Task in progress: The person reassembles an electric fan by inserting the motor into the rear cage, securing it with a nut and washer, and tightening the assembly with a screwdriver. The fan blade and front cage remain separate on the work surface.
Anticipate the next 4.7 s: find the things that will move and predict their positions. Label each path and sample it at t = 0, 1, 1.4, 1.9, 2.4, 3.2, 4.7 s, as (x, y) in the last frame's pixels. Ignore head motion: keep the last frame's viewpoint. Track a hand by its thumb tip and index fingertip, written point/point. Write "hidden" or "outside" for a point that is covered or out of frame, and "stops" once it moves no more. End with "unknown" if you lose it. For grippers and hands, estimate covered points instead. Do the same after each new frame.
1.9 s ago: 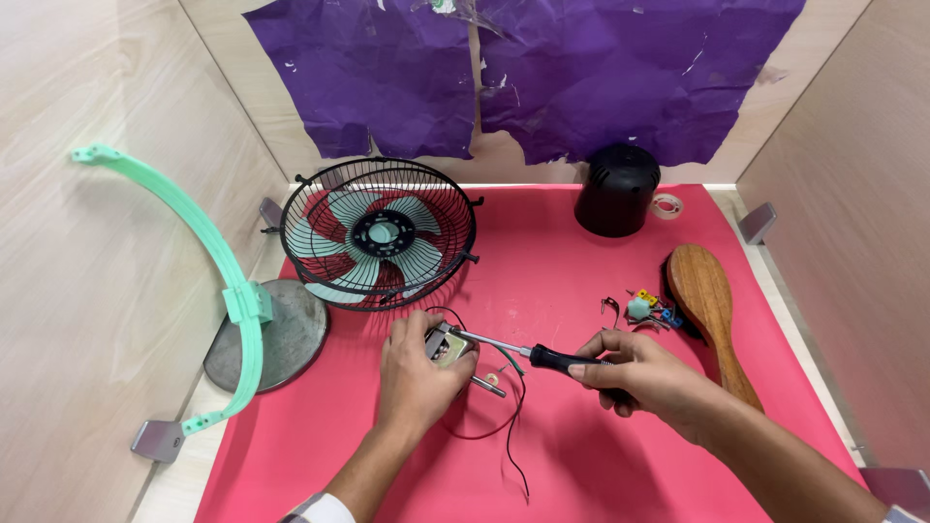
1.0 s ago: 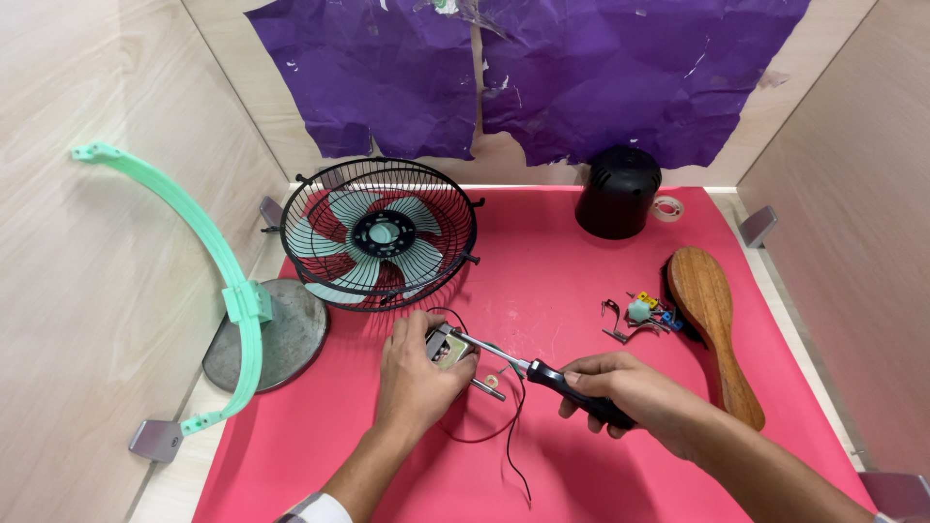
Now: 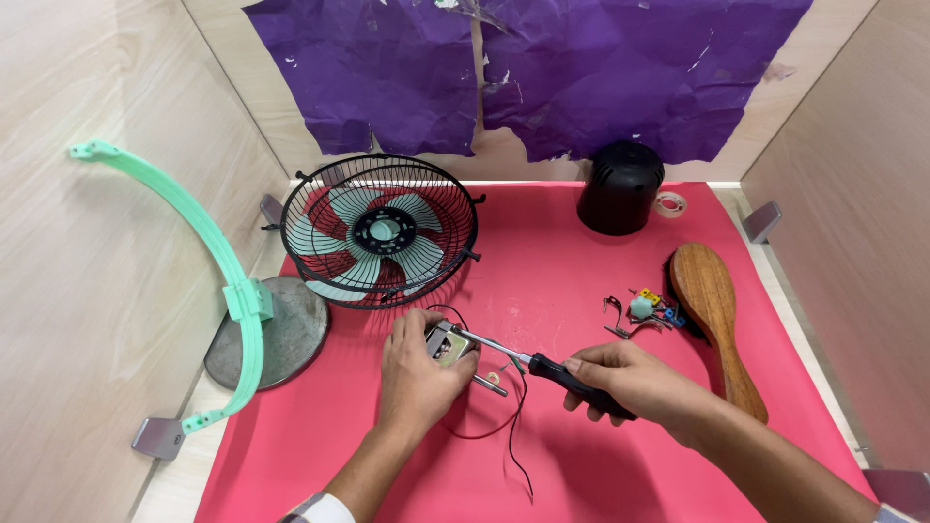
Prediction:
black-handled screwdriver: (542, 368) (543, 359) (539, 362) (540, 364) (539, 371) (535, 365) (597, 354)
right hand: (570, 363)/(565, 386) (564, 376)/(571, 380) (561, 395)/(563, 374) (556, 379)/(564, 383) (560, 364)/(561, 378) (570, 393)/(562, 367) (619, 367)/(614, 374)

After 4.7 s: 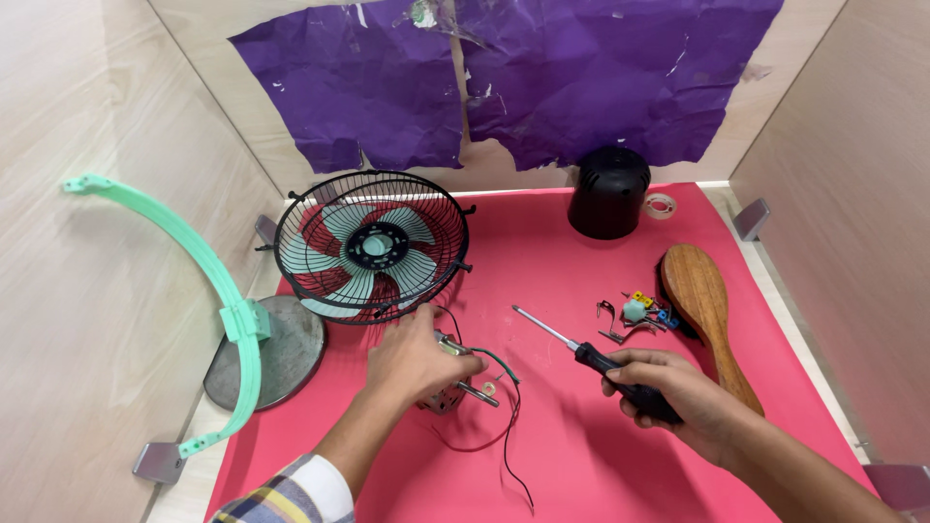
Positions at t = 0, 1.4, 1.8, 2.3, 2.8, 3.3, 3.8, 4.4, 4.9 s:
black-handled screwdriver: (593, 359) (557, 370) (552, 378) (553, 372) (553, 368) (553, 358) (555, 362) (555, 361) (558, 354)
metal fan motor with wires: (443, 372) (460, 342) stops
left hand: (476, 370)/(429, 314) (477, 364)/(459, 309) (475, 365)/(457, 311) (476, 365)/(458, 313) (474, 366)/(457, 312) stops
right hand: (614, 371)/(611, 378) (580, 400)/(571, 369) (572, 408)/(566, 381) (573, 394)/(575, 392) (572, 393)/(578, 389) (570, 397)/(577, 370) (570, 367)/(585, 386) (583, 349)/(596, 387) (590, 344)/(590, 375)

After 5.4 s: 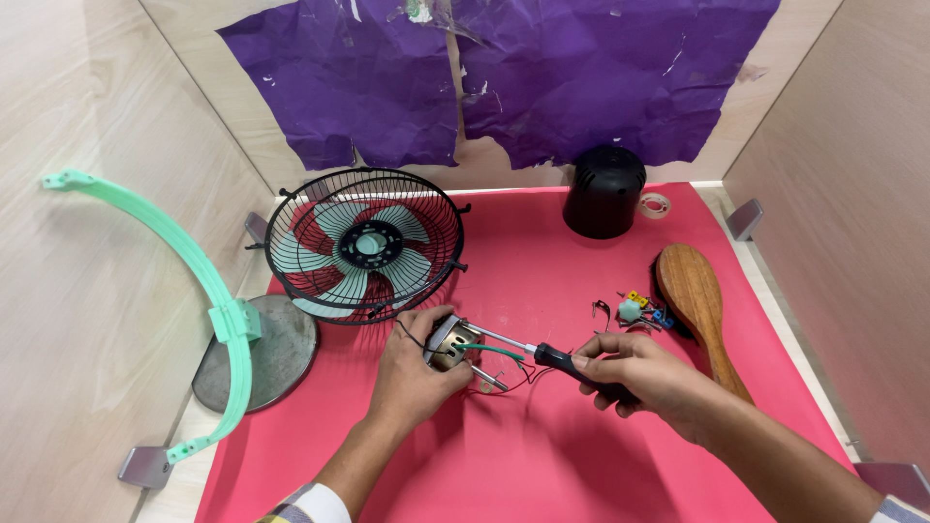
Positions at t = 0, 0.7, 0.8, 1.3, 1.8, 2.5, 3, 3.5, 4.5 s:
black-handled screwdriver: (552, 359) (533, 354) (534, 358) (533, 351) (535, 352) (532, 352) (532, 352) (540, 364) (572, 359)
left hand: (466, 372)/(447, 310) (462, 366)/(441, 310) (462, 366)/(444, 310) (462, 365)/(443, 305) (463, 364)/(444, 304) (467, 363)/(443, 300) (463, 365)/(445, 304) (464, 364)/(447, 300) (500, 342)/(471, 311)
right hand: (577, 359)/(580, 372) (562, 355)/(560, 379) (568, 357)/(559, 371) (560, 378)/(565, 365) (554, 363)/(549, 373) (553, 375)/(552, 359) (550, 361)/(553, 381) (566, 366)/(559, 382) (596, 369)/(593, 387)

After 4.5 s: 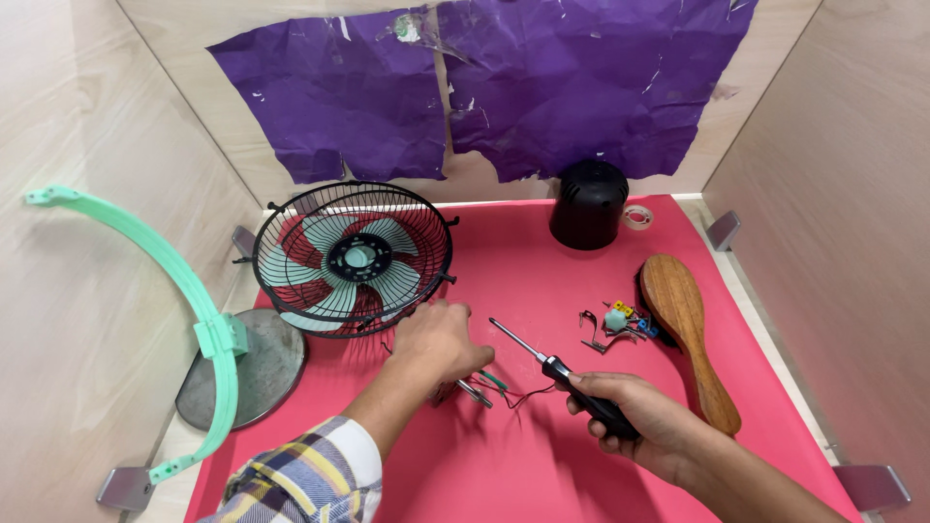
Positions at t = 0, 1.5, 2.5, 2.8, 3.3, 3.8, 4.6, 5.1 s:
black-handled screwdriver: (558, 372) (526, 384) (524, 391) (519, 389) (520, 389) (520, 387) (601, 375) (597, 363)
metal fan motor with wires: (443, 372) (437, 350) (435, 353) (434, 354) (433, 354) (433, 354) (431, 360) (431, 362)
left hand: (487, 356)/(458, 325) (451, 376)/(425, 315) (452, 380)/(430, 318) (453, 378)/(425, 316) (451, 379)/(426, 319) (451, 380)/(425, 319) (446, 392)/(402, 320) (445, 398)/(401, 329)
right hand: (582, 381)/(579, 399) (544, 420)/(541, 382) (546, 409)/(554, 408) (541, 405)/(543, 411) (547, 387)/(543, 402) (532, 398)/(540, 400) (609, 388)/(607, 387) (601, 385)/(606, 365)

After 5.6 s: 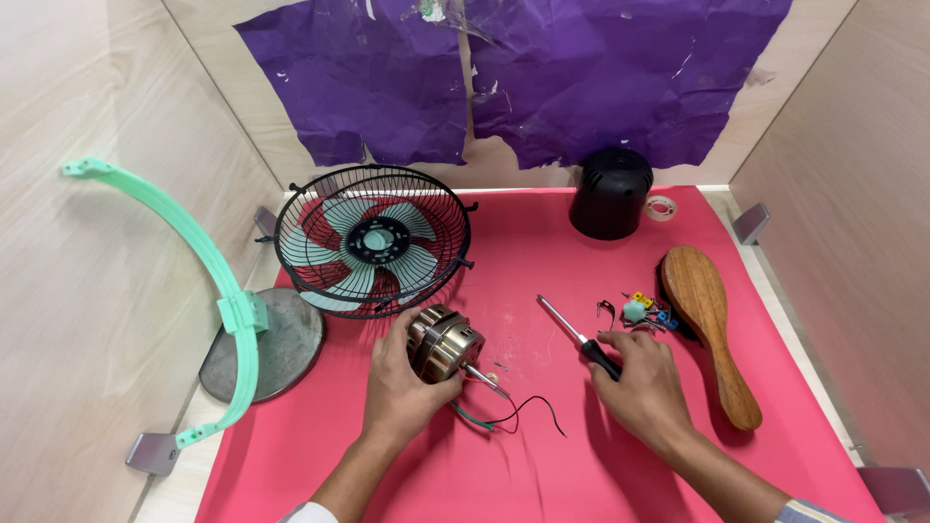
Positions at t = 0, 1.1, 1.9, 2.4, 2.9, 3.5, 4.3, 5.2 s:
metal fan motor with wires: (443, 346) (441, 345) (441, 347) (439, 345) (441, 347) (441, 347) (437, 335) (475, 335)
left hand: (457, 381)/(418, 312) (460, 379)/(414, 311) (459, 379)/(410, 310) (458, 378)/(410, 313) (458, 380)/(411, 312) (458, 381)/(413, 313) (420, 327)/(434, 328) (455, 323)/(482, 329)
right hand: (592, 363)/(604, 333) (509, 408)/(514, 407) (499, 402)/(492, 400) (497, 396)/(487, 396) (497, 394)/(490, 395) (483, 380)/(477, 383) (478, 330)/(480, 307) (490, 365)/(492, 309)

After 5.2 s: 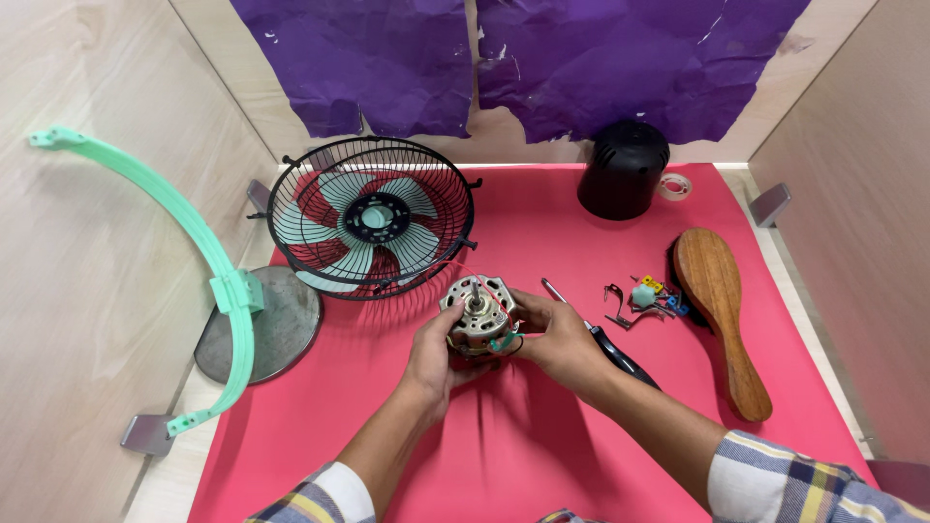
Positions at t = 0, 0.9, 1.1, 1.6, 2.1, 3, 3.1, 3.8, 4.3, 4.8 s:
left hand: (457, 304)/(485, 310) (452, 312)/(470, 326) (448, 316)/(465, 321) (432, 328)/(408, 300) (426, 316)/(438, 322) (455, 358)/(442, 288) (452, 354)/(445, 291) (385, 280)/(404, 298) (468, 323)/(452, 287) (470, 332)/(453, 299)
right hand: (493, 348)/(495, 290) (491, 373)/(506, 303) (495, 391)/(510, 310) (532, 345)/(510, 325) (503, 354)/(502, 377) (466, 361)/(512, 334) (462, 360)/(512, 305) (506, 302)/(517, 306) (524, 335)/(528, 321) (552, 320)/(553, 317)

